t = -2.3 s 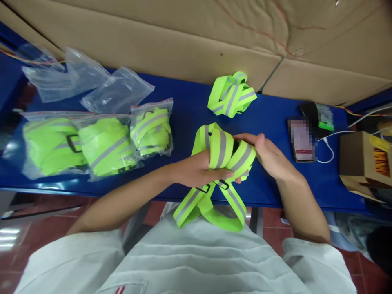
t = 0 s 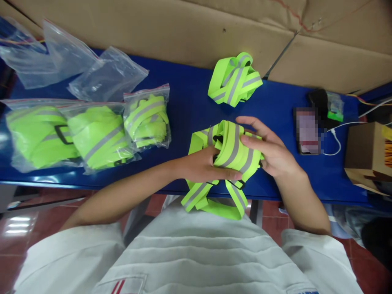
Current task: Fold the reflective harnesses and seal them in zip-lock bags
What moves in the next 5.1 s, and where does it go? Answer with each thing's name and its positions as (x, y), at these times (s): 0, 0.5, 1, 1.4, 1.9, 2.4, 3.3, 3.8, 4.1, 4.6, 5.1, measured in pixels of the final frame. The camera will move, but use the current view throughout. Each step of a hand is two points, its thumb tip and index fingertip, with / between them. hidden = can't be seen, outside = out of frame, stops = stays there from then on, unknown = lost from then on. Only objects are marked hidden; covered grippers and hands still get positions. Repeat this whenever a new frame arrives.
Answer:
neon yellow reflective harness: (230, 158) (224, 159) (226, 157) (234, 154) (236, 150) (235, 154) (227, 148) (225, 167) (224, 168) (229, 147) (227, 150)
left hand: (244, 179)/(238, 174) (235, 186)/(231, 180) (234, 176)/(231, 170) (240, 179)/(241, 169) (235, 166)/(229, 163) (229, 172)/(224, 172) (234, 161)/(235, 156) (223, 182)/(220, 180) (222, 185)/(219, 182) (232, 161)/(230, 158) (236, 171)/(235, 173)
right hand: (238, 137)/(232, 125) (224, 174)/(219, 133) (224, 162)/(219, 133) (242, 149)/(237, 140) (253, 142)/(248, 145) (253, 137)/(246, 146) (228, 175)/(234, 114) (233, 190)/(227, 135) (232, 186)/(224, 144) (227, 171)/(248, 110) (221, 158)/(227, 125)

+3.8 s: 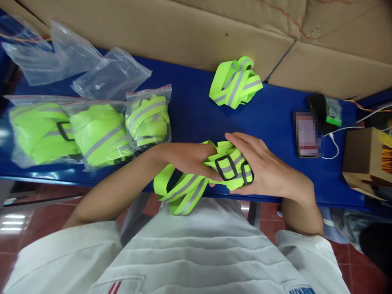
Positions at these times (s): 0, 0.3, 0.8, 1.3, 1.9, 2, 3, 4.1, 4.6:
neon yellow reflective harness: (224, 167) (223, 168) (229, 147) (226, 151) (231, 162) (234, 161) (249, 151) (251, 148) (258, 147)
left hand: (222, 183)/(219, 181) (221, 185)/(218, 183) (232, 162)/(230, 159) (235, 172)/(234, 174) (236, 187)/(235, 181) (235, 188)/(236, 180) (230, 159)/(231, 157) (237, 155)/(231, 150) (236, 161)/(242, 151)
right hand: (232, 191)/(226, 136) (231, 186)/(224, 145) (226, 172)/(248, 112) (221, 158)/(227, 127) (238, 148)/(237, 145) (241, 146)/(240, 143) (275, 125)/(261, 125) (275, 117)/(262, 122) (287, 114)/(269, 119)

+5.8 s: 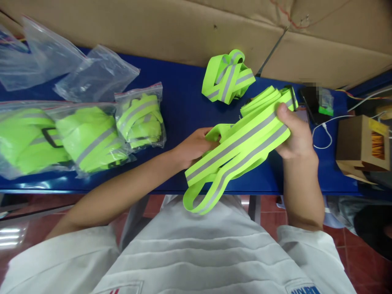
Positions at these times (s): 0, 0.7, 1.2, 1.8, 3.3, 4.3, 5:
neon yellow reflective harness: (248, 140) (255, 130) (260, 130) (252, 127) (236, 150) (237, 152) (233, 149)
left hand: (233, 149)/(231, 140) (225, 145)/(226, 123) (231, 139)/(229, 134) (219, 132)/(218, 114) (234, 172)/(239, 149) (241, 171)/(242, 157) (245, 180)/(249, 169)
right hand: (279, 103)/(260, 108) (294, 96)/(273, 101) (299, 100)/(275, 105) (288, 107)/(270, 107) (247, 130)/(232, 128) (245, 121)/(231, 130) (239, 123)/(236, 134)

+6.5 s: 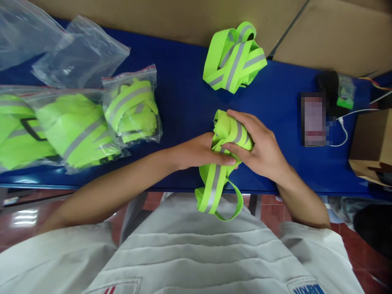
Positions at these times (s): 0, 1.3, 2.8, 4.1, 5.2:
neon yellow reflective harness: (228, 145) (233, 142) (226, 140) (253, 114) (255, 108)
left hand: (240, 166)/(238, 159) (243, 172)/(238, 168) (232, 170)/(229, 164) (231, 144)/(235, 126) (239, 141)/(227, 111)
right hand: (224, 148)/(225, 114) (233, 136)/(232, 116) (218, 149)/(222, 119) (244, 123)/(261, 89) (257, 111)/(254, 89)

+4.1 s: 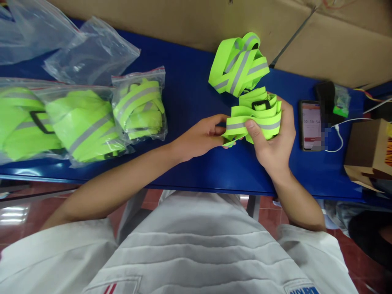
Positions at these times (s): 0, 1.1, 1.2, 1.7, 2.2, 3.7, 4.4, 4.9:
neon yellow reflective harness: (256, 117) (258, 111) (260, 110) (252, 118) (254, 119) (251, 117) (252, 124) (258, 131)
left hand: (234, 144)/(238, 127) (242, 141)/(231, 113) (244, 143)/(230, 114) (243, 144)/(220, 136) (242, 148)/(222, 134) (238, 146)/(245, 109) (238, 137)/(231, 130) (236, 151)/(239, 116)
right hand: (247, 125)/(265, 94) (261, 114)/(257, 94) (260, 116)/(267, 92) (254, 120)/(257, 102) (254, 117)/(261, 101) (255, 119)/(258, 103) (263, 117)/(246, 110) (244, 143)/(246, 117)

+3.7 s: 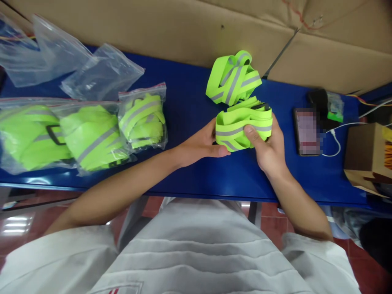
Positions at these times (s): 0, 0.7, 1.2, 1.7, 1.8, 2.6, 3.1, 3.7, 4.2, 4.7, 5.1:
neon yellow reflective harness: (244, 126) (245, 131) (249, 139) (249, 123) (254, 120) (244, 127) (242, 129) (237, 131) (234, 138) stops
empty clear zip-lock bag: (103, 74) (103, 74) (103, 74) (110, 65) (112, 54) (187, 118) (174, 129) stops
left hand: (230, 153)/(239, 118) (232, 144)/(226, 137) (227, 158)/(231, 125) (140, 77)/(100, 28) (145, 77)/(107, 17) (220, 139)/(226, 101) (227, 149)/(229, 105) (229, 148)/(227, 104) (225, 146)/(232, 109) (221, 141)/(236, 113) (227, 151)/(239, 117)
right hand: (247, 127)/(250, 112) (254, 125)/(240, 119) (237, 150)/(239, 126) (243, 132)/(246, 114) (246, 128)/(251, 109) (237, 134)/(247, 116) (239, 133)/(248, 119) (233, 132)/(239, 119) (231, 136)/(230, 124) (231, 132)/(235, 118) (231, 135)/(235, 116)

